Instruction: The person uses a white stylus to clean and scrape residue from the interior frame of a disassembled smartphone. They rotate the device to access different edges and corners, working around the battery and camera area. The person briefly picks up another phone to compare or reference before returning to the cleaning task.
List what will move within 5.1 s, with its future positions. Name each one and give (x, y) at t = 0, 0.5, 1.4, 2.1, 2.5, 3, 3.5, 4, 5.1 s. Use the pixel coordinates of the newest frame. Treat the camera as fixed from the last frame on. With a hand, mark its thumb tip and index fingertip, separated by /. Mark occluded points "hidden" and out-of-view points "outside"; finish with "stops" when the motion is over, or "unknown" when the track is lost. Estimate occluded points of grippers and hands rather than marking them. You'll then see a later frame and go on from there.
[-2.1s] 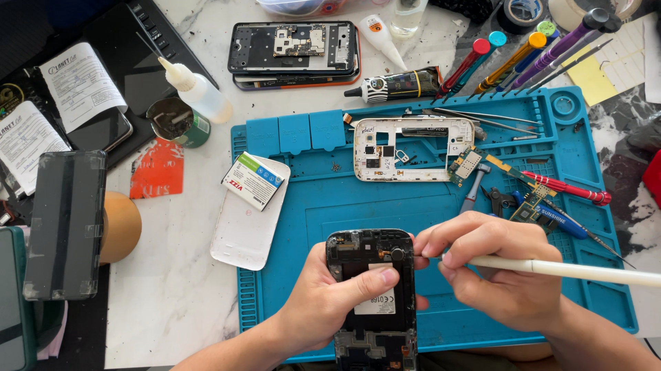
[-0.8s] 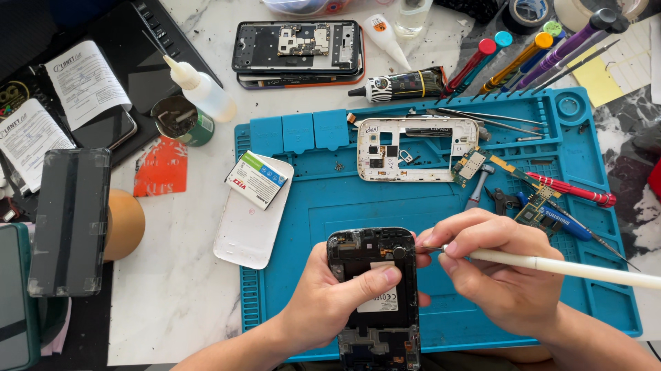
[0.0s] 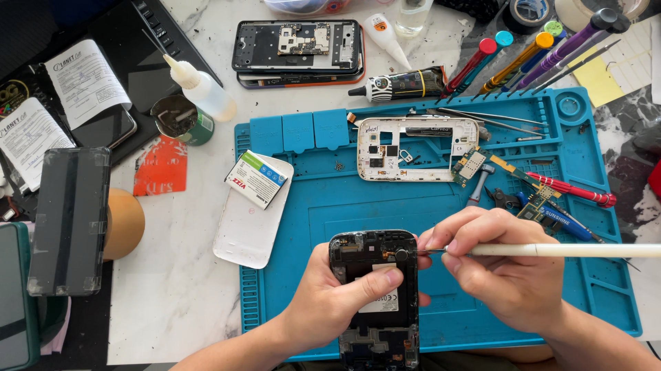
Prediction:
white stylus tool: (553, 250) (554, 258) (552, 254) (549, 251) (547, 248) (542, 248) stops
right hand: (445, 255)/(455, 254) (442, 255)/(449, 254) (446, 255)/(454, 257) (440, 255)/(445, 251) (440, 254)/(446, 253) (438, 255)/(441, 252) (441, 257)/(445, 256) (440, 257)/(444, 259) (436, 258)/(440, 259)

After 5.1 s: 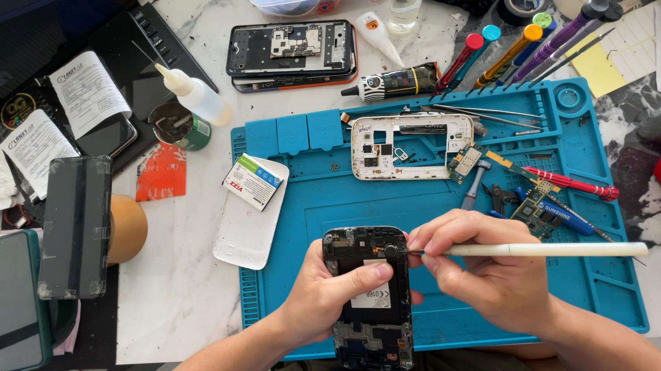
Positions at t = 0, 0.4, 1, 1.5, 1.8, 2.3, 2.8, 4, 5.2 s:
white stylus tool: (529, 249) (527, 249) (521, 233) (518, 225) (528, 236) (530, 240) (534, 242) (540, 249) (535, 286)
left hand: (389, 269)/(407, 252) (389, 268)/(406, 241) (390, 267)/(406, 246) (389, 265)/(406, 238) (389, 267)/(409, 238) (391, 269)/(410, 249) stops
right hand: (426, 256)/(429, 257) (426, 253)/(427, 255) (427, 251)/(431, 255) (428, 246)/(431, 244) (430, 248)/(430, 246) (431, 250)/(429, 253) (432, 255)/(437, 259) (439, 260)/(441, 261) (434, 262)/(437, 267)

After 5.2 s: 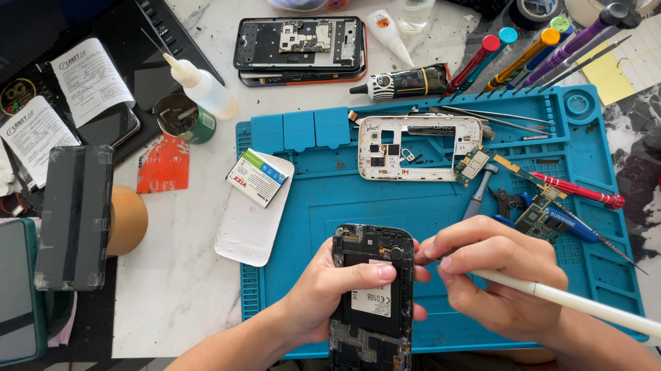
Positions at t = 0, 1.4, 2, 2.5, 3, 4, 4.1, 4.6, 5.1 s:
disassembled black smartphone: (372, 299) (371, 301) (370, 301) (374, 299) (372, 295) (362, 242) (377, 255) (422, 220) (417, 226)
white stylus tool: (547, 293) (547, 287) (546, 287) (537, 311) (532, 308) (474, 238) (469, 257) (542, 224) (528, 221)
smartphone in green case: (20, 291) (20, 291) (20, 291) (20, 291) (20, 291) (20, 291) (20, 291) (20, 291) outside
left hand: (393, 270)/(418, 250) (393, 272)/(418, 249) (391, 272)/(418, 252) (395, 269)/(419, 246) (396, 266)/(414, 245) (374, 228)/(368, 205) (380, 229)/(381, 218) outside (31, 270)/outside
right hand: (444, 265)/(447, 270) (444, 267)/(451, 272) (445, 268)/(449, 271) (441, 263)/(442, 270) (436, 260)/(438, 265) (406, 257)/(390, 220) (402, 259)/(390, 229) (450, 233)/(430, 200) (442, 236)/(429, 205)

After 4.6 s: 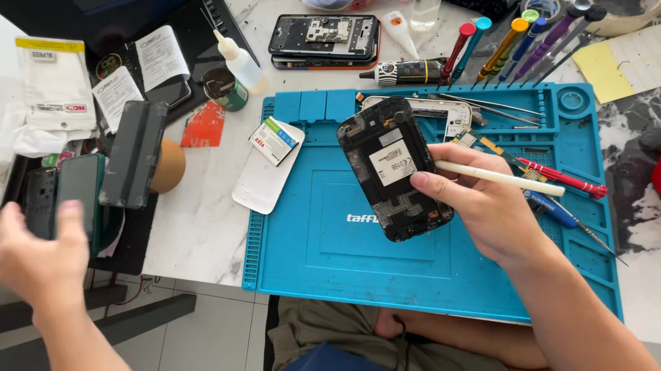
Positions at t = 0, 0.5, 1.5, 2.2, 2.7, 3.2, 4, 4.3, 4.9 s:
disassembled black smartphone: (395, 169) (392, 176) (393, 176) (388, 176) (390, 169) (378, 162) (359, 192) (370, 186) (370, 188)
white stylus tool: (494, 176) (484, 176) (487, 178) (480, 177) (479, 170) (467, 176) (492, 258) (483, 254) (421, 263)
smartphone in green case: (77, 201) (79, 181) outside (76, 209) (99, 189) stops
left hand: (70, 204)/(10, 205) (97, 192)/(65, 193) (45, 172)/outside (100, 203)/(81, 208) (132, 246)/(157, 270) (375, 171)/(385, 143) (367, 187)/(398, 179) (369, 182)/(407, 173) (352, 209)/(401, 186)
right hand: (415, 179)/(405, 155) (410, 183)/(405, 160) (412, 184)/(401, 160) (406, 183)/(394, 161) (409, 175)/(398, 156) (395, 180)/(396, 166) (437, 226)/(433, 214) (424, 227)/(434, 222) (398, 248)/(397, 239)

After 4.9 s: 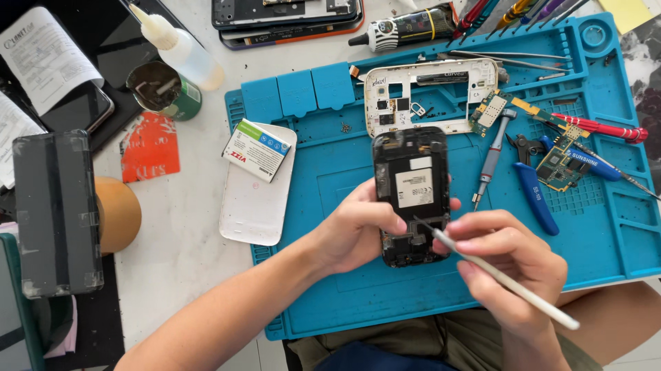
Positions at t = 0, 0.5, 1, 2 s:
disassembled black smartphone: (412, 196) (433, 191) (434, 199) (437, 204)
white stylus tool: (501, 277) (511, 274) (496, 260) (508, 268)
left hand: (401, 231)/(446, 183) (404, 229)/(439, 165) (405, 229)/(441, 186) (412, 178)/(447, 182)
right hand: (461, 260)/(461, 253) (463, 252)/(468, 254) (445, 247)/(453, 246) (453, 250)/(457, 249)

